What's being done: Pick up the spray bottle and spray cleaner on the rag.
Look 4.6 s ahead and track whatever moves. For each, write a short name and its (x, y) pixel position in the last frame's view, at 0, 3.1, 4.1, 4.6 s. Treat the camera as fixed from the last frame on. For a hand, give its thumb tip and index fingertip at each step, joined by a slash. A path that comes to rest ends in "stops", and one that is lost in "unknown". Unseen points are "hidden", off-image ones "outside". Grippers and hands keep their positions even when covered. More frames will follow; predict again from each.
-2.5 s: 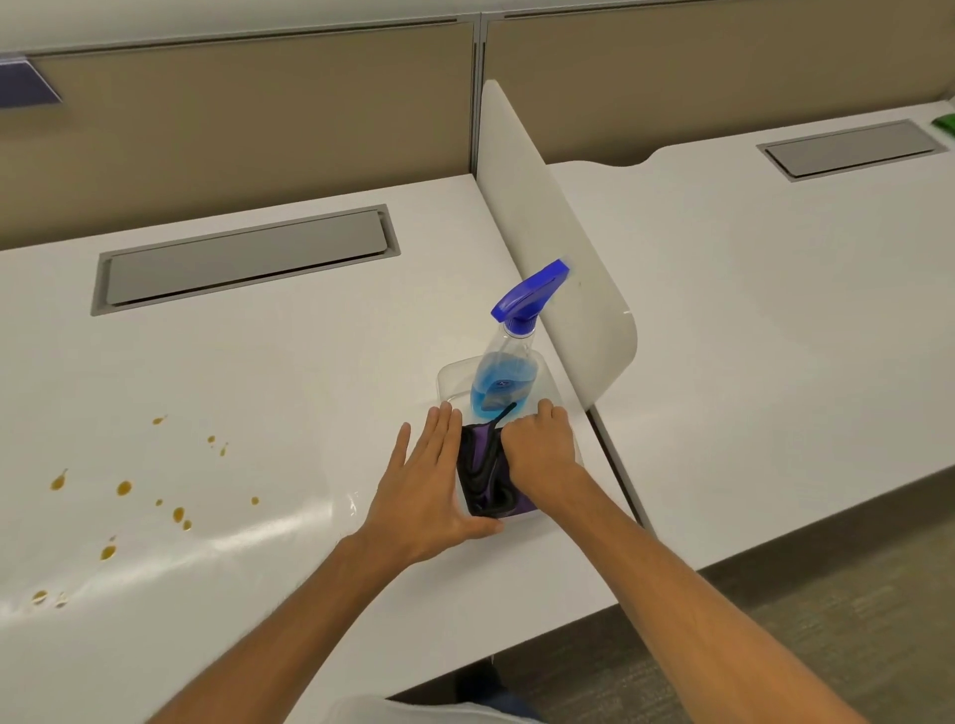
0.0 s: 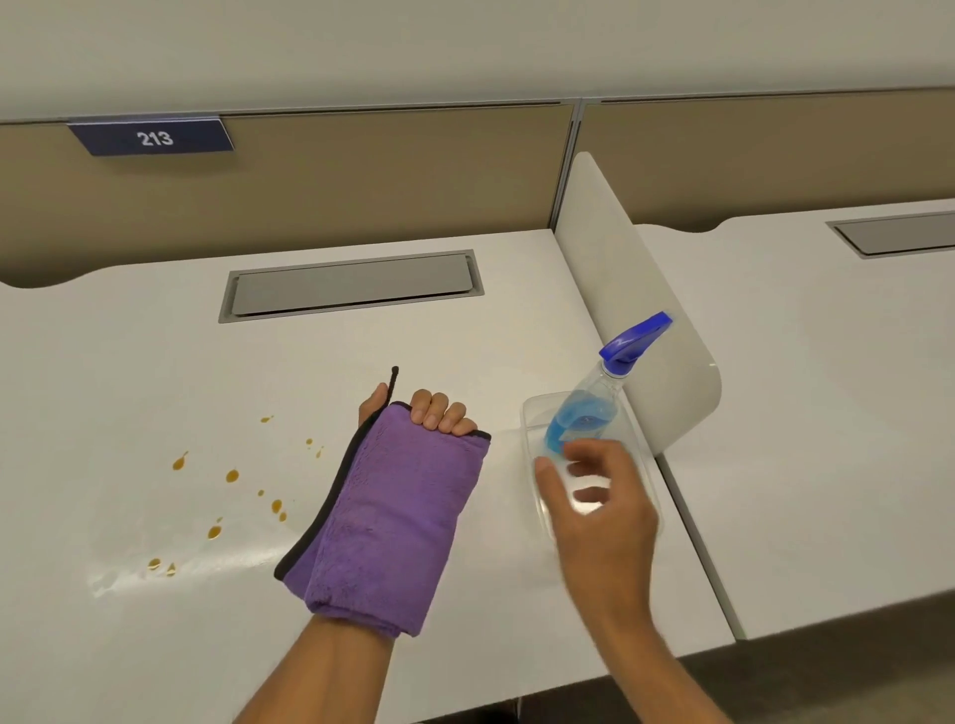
purple rag with black trim: (391, 515) (314, 495) (315, 511) (297, 538)
blue spray bottle: (597, 397) (503, 523) (476, 444) (483, 443)
left hand: (415, 381)/(436, 414) (348, 368)/(362, 392) (363, 373)/(375, 397) (318, 394)/(336, 417)
right hand: (537, 460)/(566, 442) (432, 484)/(439, 470) (430, 411)/(452, 375) (471, 500)/(493, 468)

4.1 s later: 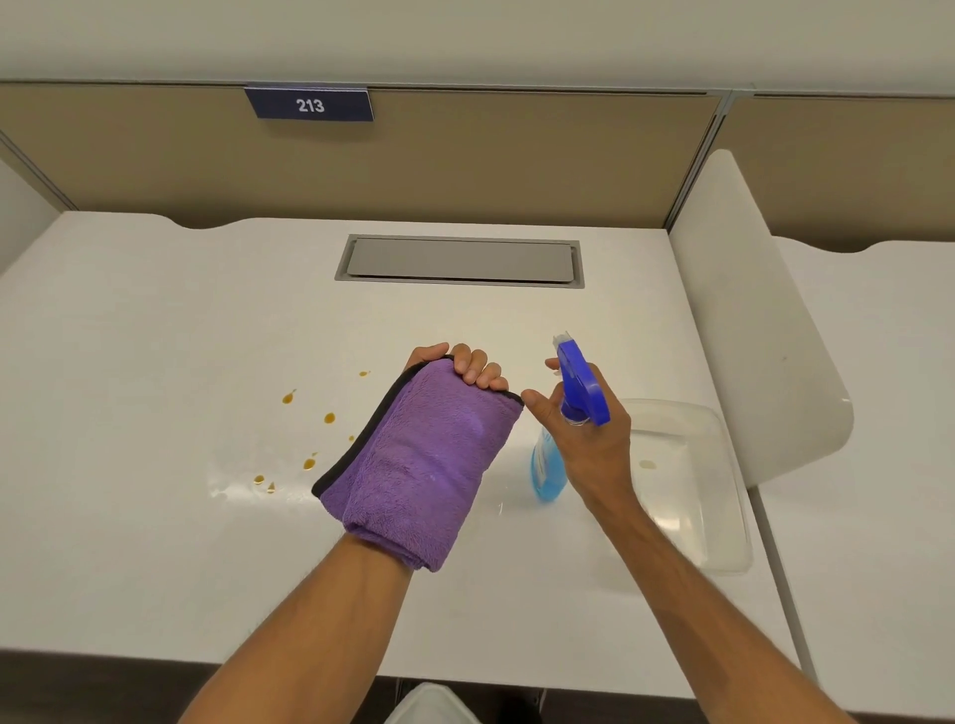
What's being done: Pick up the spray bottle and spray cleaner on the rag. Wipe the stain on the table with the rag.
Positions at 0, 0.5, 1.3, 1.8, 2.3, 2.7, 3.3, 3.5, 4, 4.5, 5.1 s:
purple rag with black trim: (421, 460) (403, 478) (290, 454) (428, 368) (436, 429) (423, 443) (384, 376) (332, 396) (388, 437) (322, 374) (305, 509)
left hand: (473, 342)/(480, 368) (429, 356)/(442, 379) (276, 346)/(300, 349) (259, 364)/(263, 344) (229, 445)/(228, 408) (216, 452)/(224, 416) (219, 458)/(222, 419) (219, 458)/(221, 419) (219, 459)/(221, 420) (219, 458)/(221, 419) (210, 455)/(215, 420)
right hand: (531, 391)/(557, 360) (562, 485)/(588, 458) (288, 473)/(313, 433) (444, 394)/(447, 356) (418, 478)/(433, 436) (407, 448)/(432, 404) (351, 385)/(371, 348) (303, 412)/(317, 371) (367, 449)/(381, 406) (302, 386)/(308, 354) (270, 529)/(288, 478)

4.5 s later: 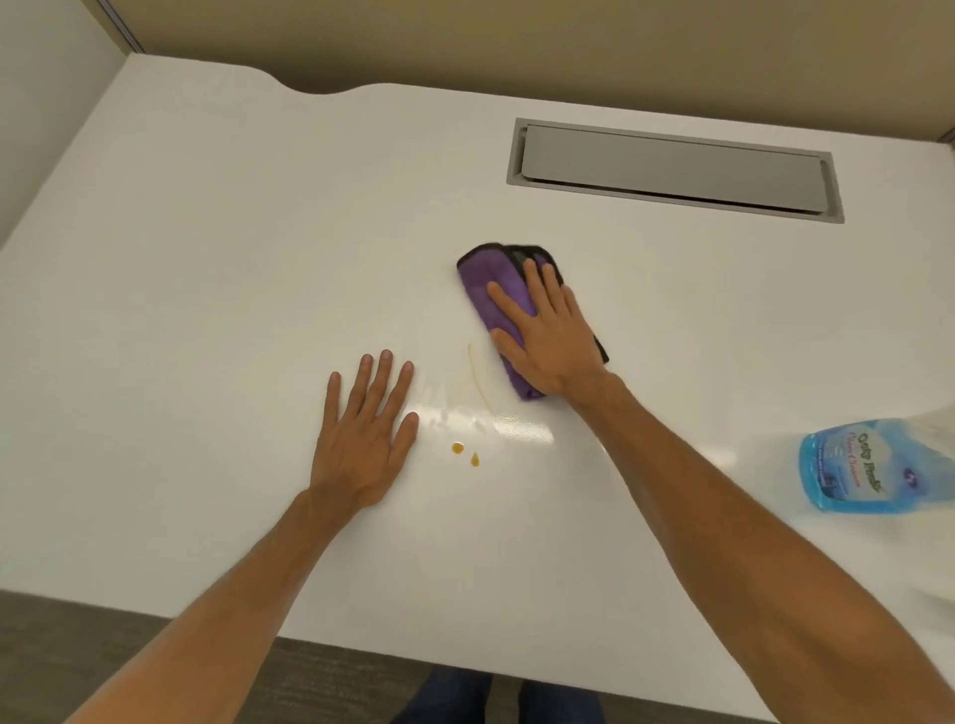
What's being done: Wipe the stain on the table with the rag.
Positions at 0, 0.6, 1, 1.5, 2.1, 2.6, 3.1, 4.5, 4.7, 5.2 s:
purple rag with black trim: (522, 316) (537, 497) (482, 339) (587, 470) (450, 355) (617, 431) (548, 296) (620, 409) (534, 418) (557, 547)
left hand: (405, 415)/(400, 365) (398, 413)/(393, 366) (398, 414)/(393, 366) (398, 414)/(385, 363) (373, 406)/(365, 361) (371, 406)/(363, 361) (372, 408)/(365, 360) (387, 412)/(374, 365) stops
right hand: (500, 332)/(500, 287) (493, 516)/(507, 453) (451, 351)/(459, 306) (549, 482)/(565, 428) (418, 367)/(423, 320) (578, 437)/(605, 389) (509, 306)/(514, 256) (574, 408)/(576, 360) (492, 428)/(487, 381) (523, 578)/(502, 527)

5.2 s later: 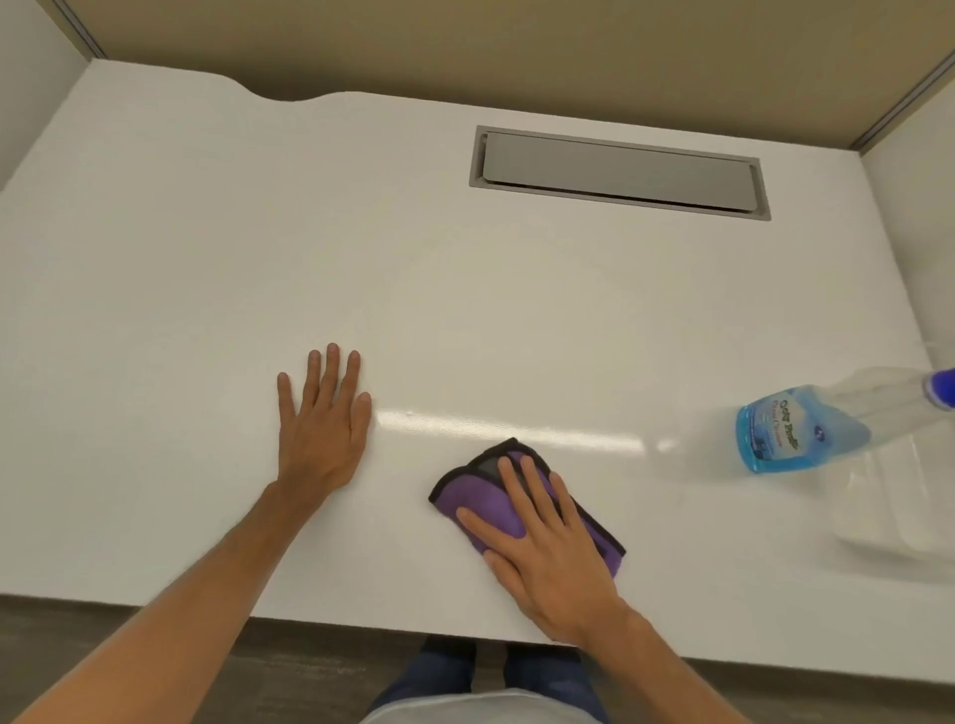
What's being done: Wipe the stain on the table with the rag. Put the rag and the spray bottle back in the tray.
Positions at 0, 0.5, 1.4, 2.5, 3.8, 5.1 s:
purple rag with black trim: (522, 515) (580, 397) (549, 485) (751, 555) outside outside
left hand: (358, 396)/(346, 354) (369, 400)/(359, 354) (500, 443)/(474, 397) (677, 540)/(634, 451) (938, 484)/(925, 455) (873, 514)/(819, 483)
right hand: (492, 545)/(472, 500) (546, 398)/(540, 356) (590, 478)/(623, 437) (756, 539)/(792, 504) outside (863, 448)/(876, 359)

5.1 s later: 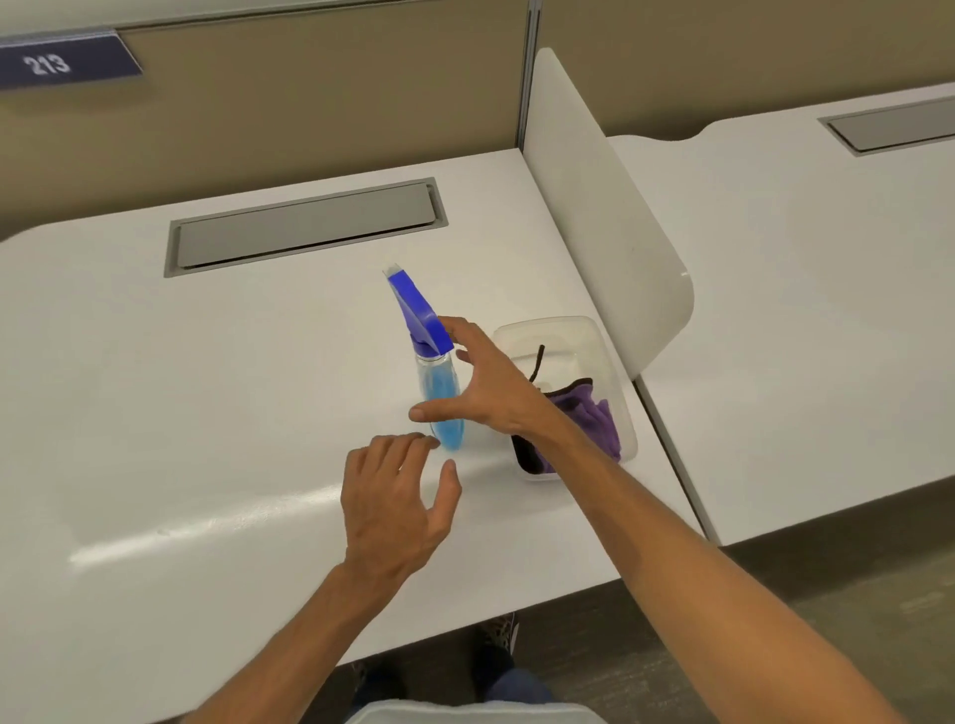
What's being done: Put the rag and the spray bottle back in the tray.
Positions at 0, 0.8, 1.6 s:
blue spray bottle: (434, 370) (545, 253) (558, 311)
left hand: (449, 461)/(429, 447) (435, 412)/(400, 373) (484, 409)/(454, 351)
right hand: (411, 410)/(429, 329) (501, 248)/(538, 224) (529, 294)/(566, 279)

